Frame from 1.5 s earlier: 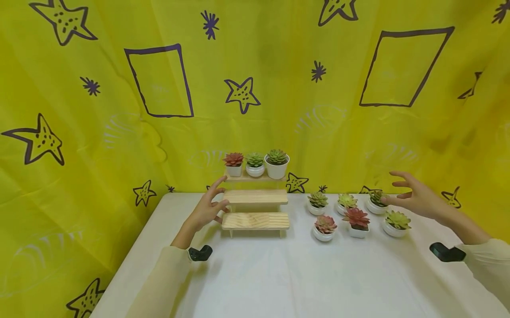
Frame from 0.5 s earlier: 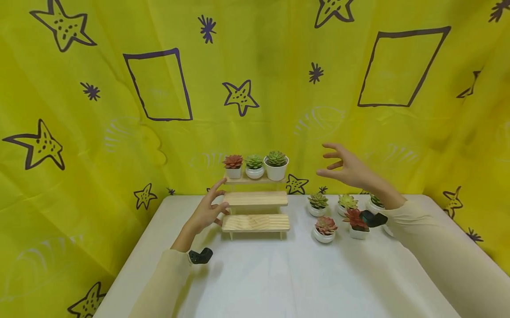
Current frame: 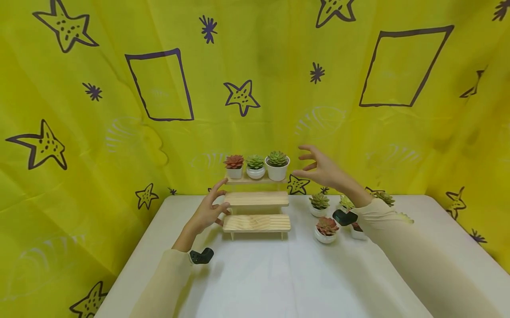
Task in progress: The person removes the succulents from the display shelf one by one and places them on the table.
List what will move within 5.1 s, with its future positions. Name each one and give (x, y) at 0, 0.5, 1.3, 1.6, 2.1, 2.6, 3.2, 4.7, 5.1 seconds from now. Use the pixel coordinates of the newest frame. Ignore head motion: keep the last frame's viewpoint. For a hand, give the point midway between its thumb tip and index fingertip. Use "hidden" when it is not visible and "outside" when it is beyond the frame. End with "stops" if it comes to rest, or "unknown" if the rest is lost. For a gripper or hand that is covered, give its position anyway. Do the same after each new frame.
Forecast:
green succulent in large round white pot: (277, 166) (277, 166) (277, 166) (277, 166) (278, 166) (280, 166) (300, 172) (340, 241) (339, 258)
right hand: (300, 159) (289, 160) (283, 161) (283, 161) (283, 161) (286, 161) (307, 167) (348, 237) (347, 253)

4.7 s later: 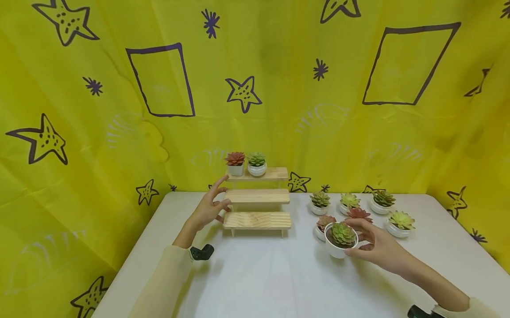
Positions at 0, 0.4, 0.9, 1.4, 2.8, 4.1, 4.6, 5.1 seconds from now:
green succulent in large round white pot: (340, 239) (339, 256) (338, 259) (339, 261) stops
right hand: (348, 235) (347, 251) (345, 255) (347, 258) (351, 218) (284, 169) (271, 162) (263, 163)

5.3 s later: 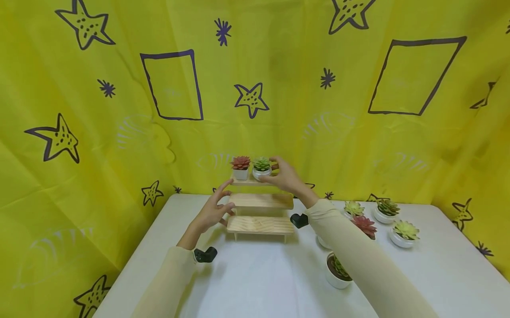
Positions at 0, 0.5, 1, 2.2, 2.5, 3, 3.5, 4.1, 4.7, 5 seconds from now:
light green succulent in small round white pot: (262, 170) (262, 169) (262, 169) (271, 168) (280, 172) (293, 187) (319, 203) (351, 216) (374, 234) (381, 243)
right hand: (267, 169) (267, 170) (267, 170) (276, 170) (286, 173) (300, 189) (325, 204) (356, 219) (380, 236) (388, 246)

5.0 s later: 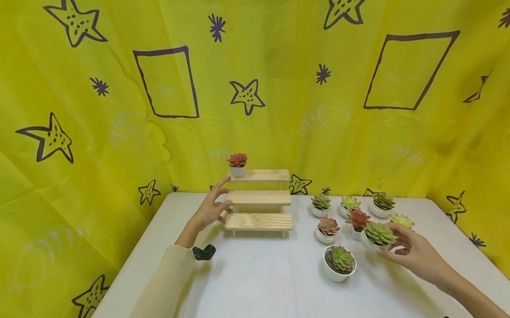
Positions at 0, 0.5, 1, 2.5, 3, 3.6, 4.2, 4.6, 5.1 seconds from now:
light green succulent in small round white pot: (377, 237) (382, 252) (383, 261) stops
right hand: (384, 239) (389, 255) (390, 263) (390, 261) (399, 244) (389, 205) (369, 189) (342, 173) (304, 160)

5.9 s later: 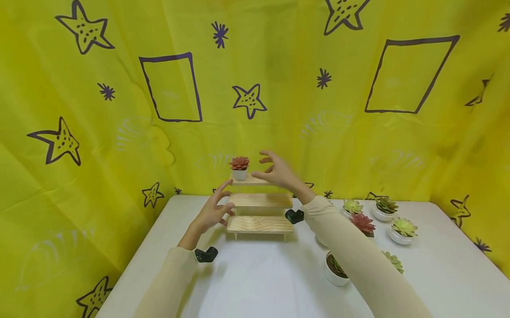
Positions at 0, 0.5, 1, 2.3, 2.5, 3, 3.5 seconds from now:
red succulent in square white pot: (240, 169) (240, 169) (240, 169) (242, 168) (244, 168) (258, 164) (286, 169)
right hand: (259, 163) (248, 167) (247, 170) (249, 170) (250, 169) (266, 166) (294, 170)

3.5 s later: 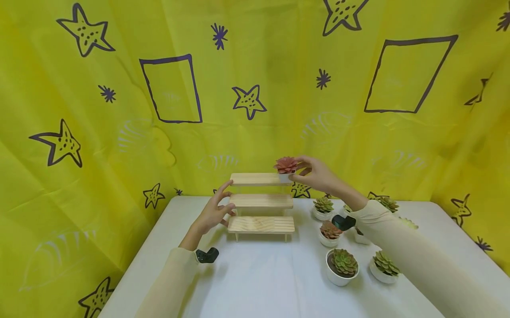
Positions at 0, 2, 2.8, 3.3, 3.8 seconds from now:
red succulent in square white pot: (286, 170) hidden (426, 260) stops

